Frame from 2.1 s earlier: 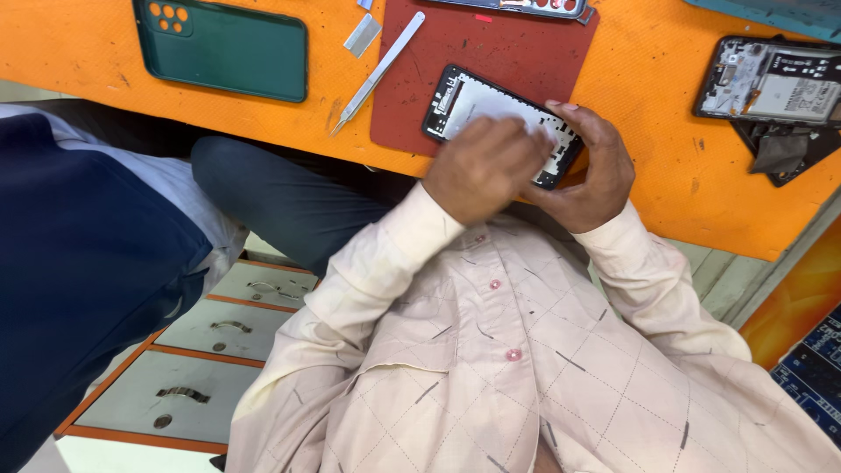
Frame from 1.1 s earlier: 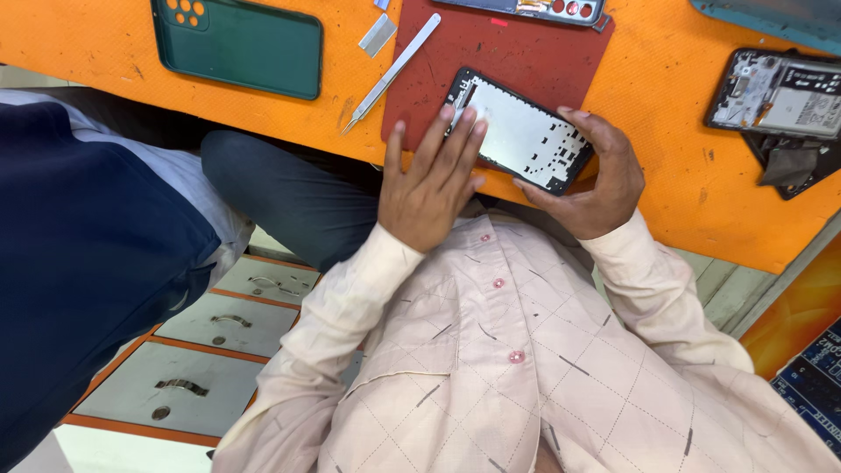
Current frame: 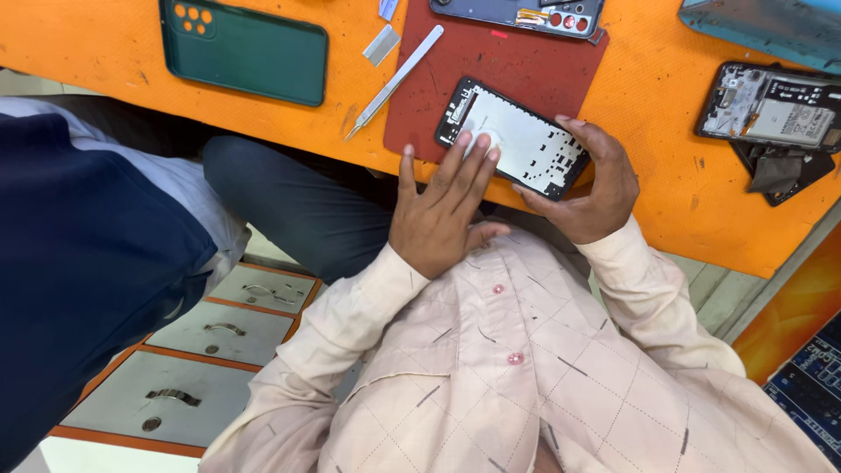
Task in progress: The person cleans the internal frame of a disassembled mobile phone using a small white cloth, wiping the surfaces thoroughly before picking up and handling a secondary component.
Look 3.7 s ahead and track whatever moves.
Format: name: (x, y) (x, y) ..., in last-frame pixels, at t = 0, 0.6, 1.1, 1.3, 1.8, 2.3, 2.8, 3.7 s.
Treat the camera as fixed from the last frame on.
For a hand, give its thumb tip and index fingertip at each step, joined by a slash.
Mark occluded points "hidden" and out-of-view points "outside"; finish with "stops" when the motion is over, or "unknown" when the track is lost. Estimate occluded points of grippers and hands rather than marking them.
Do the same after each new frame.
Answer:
small white cloth: (486, 139) (489, 141) (488, 112) (520, 112) (468, 181) (460, 163) (478, 140) (467, 138)
left hand: (513, 220)/(492, 137) (519, 225)/(494, 137) (524, 208)/(499, 128) (541, 215)/(524, 129) (448, 192)/(455, 178) (449, 162)/(451, 145) (477, 162)/(464, 138) (450, 147)/(460, 131)

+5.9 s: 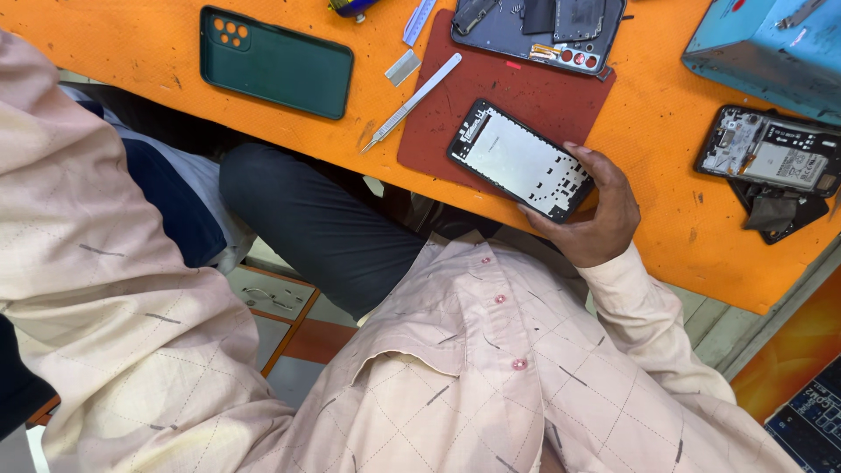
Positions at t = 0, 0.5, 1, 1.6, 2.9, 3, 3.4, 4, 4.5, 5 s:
small white cloth: hidden hidden hidden (501, 174) (532, 179) (488, 162) (487, 161) (520, 126) (464, 172) (488, 153)

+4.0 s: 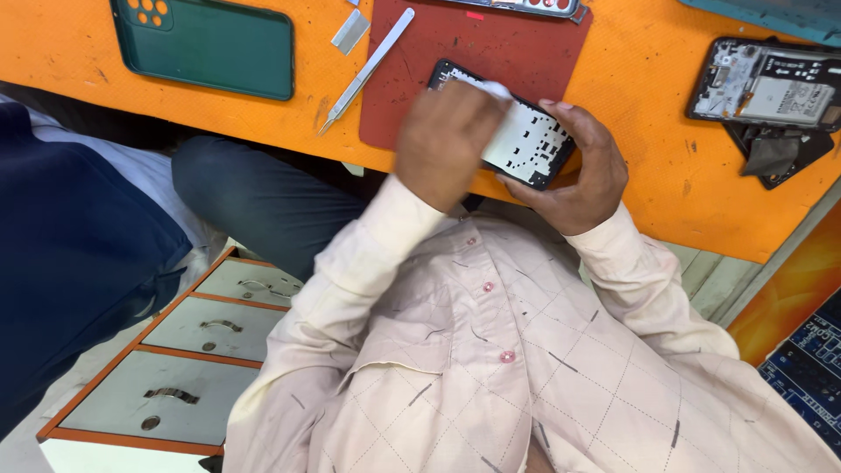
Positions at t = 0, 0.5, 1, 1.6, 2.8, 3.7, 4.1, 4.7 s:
black phone frame with silver plate: (507, 129) (502, 126) (502, 125) (499, 109) (504, 124) (508, 124) (518, 126) (479, 109)
small white cloth: (493, 91) (433, 149) (459, 124) (550, 128) (493, 150) (480, 101) (542, 104) (575, 120)
left hand: (494, 141)/(505, 115) (420, 144)/(435, 131) (456, 154)/(470, 135) (524, 156)/(541, 131) (476, 174)/(498, 150) (464, 121)/(479, 97) (533, 140)/(548, 113) (561, 150)/(571, 125)
right hand: (505, 175)/(566, 113) (507, 175)/(568, 114) (507, 174)/(569, 113) (511, 172)/(582, 109) (509, 174)/(585, 104) (512, 171)/(605, 94) (516, 175)/(610, 95) (516, 169)/(611, 100)

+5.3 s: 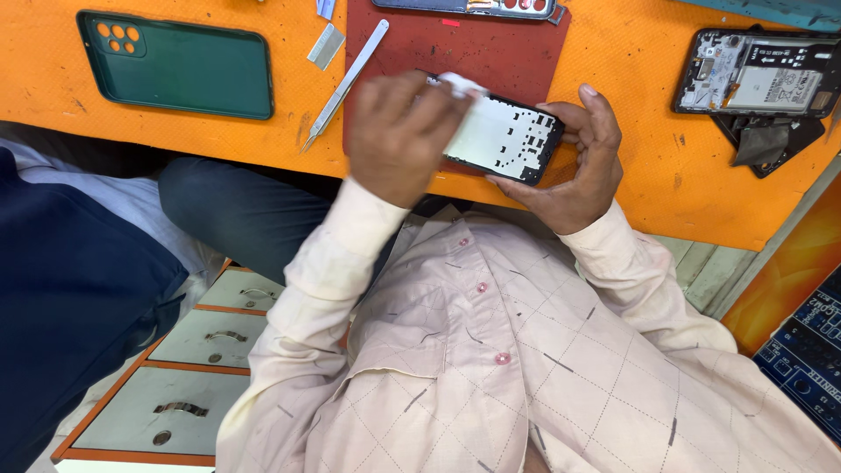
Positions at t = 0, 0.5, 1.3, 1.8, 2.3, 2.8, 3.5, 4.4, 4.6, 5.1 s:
black phone frame with silver plate: (485, 130) (480, 127) (478, 121) (471, 128) (470, 129) (467, 126) (486, 130) (479, 130) stops
small white cloth: (460, 85) (396, 110) (403, 126) (408, 81) (400, 69) (399, 155) (476, 160) (440, 114) (498, 84) (434, 105)
left hand: (459, 119)/(468, 88) (403, 138)/(402, 108) (414, 164)/(416, 137) (407, 91)/(402, 82) (402, 85)/(391, 85) (386, 166)/(387, 150) (462, 175)/(468, 151) (430, 119)/(432, 106) (493, 96)/(489, 90) (431, 107)/(423, 105)
right hand: (493, 175)/(586, 92) (490, 175)/(573, 93) (488, 170)/(568, 93) (491, 172)/(528, 108) (490, 173)/(526, 110) (489, 173)/(525, 107) (493, 173)/(566, 86) (490, 161)/(491, 143) (498, 157)/(493, 143) (503, 155)/(494, 141)

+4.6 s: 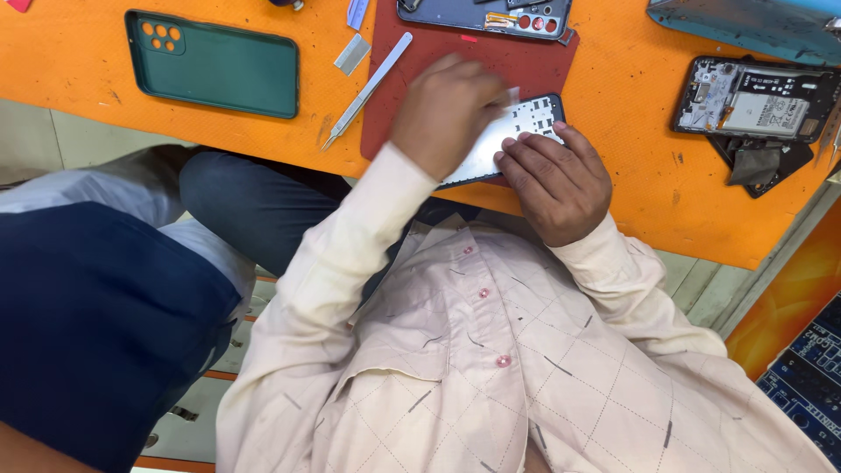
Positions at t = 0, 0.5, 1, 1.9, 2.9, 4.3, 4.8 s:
black phone frame with silver plate: (493, 142) (488, 142) (480, 169) (487, 169) (497, 163) (510, 146) (511, 147)
small white cloth: (507, 99) (445, 116) (531, 103) (503, 106) (484, 180) (424, 162) (439, 156)
left hand: (502, 109)/(499, 103) (443, 118)/(434, 116) (517, 112)/(529, 92) (496, 113)/(493, 104) (459, 197)/(475, 172) (425, 173)/(423, 157) (434, 169)/(435, 153)
right hand: (506, 168)/(501, 154) (511, 165)/(502, 152) (504, 187)/(495, 178) (504, 184)/(498, 176) (507, 179)/(523, 165) (490, 168)/(476, 146) (493, 168)/(477, 148)

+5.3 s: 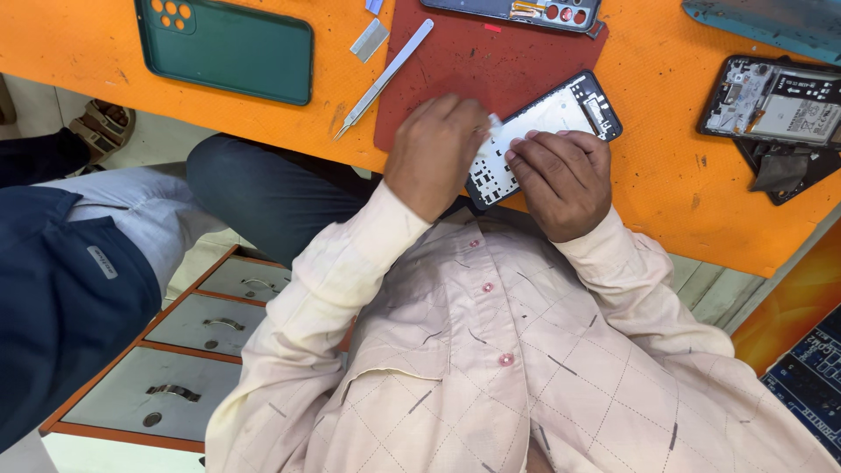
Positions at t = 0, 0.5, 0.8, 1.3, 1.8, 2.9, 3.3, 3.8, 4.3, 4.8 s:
black phone frame with silver plate: (536, 139) (538, 137) (539, 139) (519, 167) (517, 166) (536, 182) (540, 181) (538, 178) (531, 179) (526, 185)
small white cloth: (493, 124) (552, 87) (423, 136) (495, 195) (521, 99) (478, 144) (501, 129) (462, 160) (429, 154) (428, 141)
left hand: (484, 130)/(479, 123) (532, 98)/(544, 77) (401, 148)/(405, 132) (466, 200)/(474, 187) (491, 112)/(501, 97) (473, 142)/(479, 121) (498, 115)/(497, 111) (446, 154)/(450, 146) (417, 151)/(419, 129) (417, 130)/(420, 109)
right hand: (518, 167)/(511, 153) (521, 168)/(513, 153) (522, 164)/(518, 161) (519, 180)/(530, 189) (530, 181)/(529, 189) (542, 195)/(561, 194) (544, 194)/(562, 191) (543, 193)/(561, 190) (539, 187)/(558, 189) (533, 192)/(551, 197)

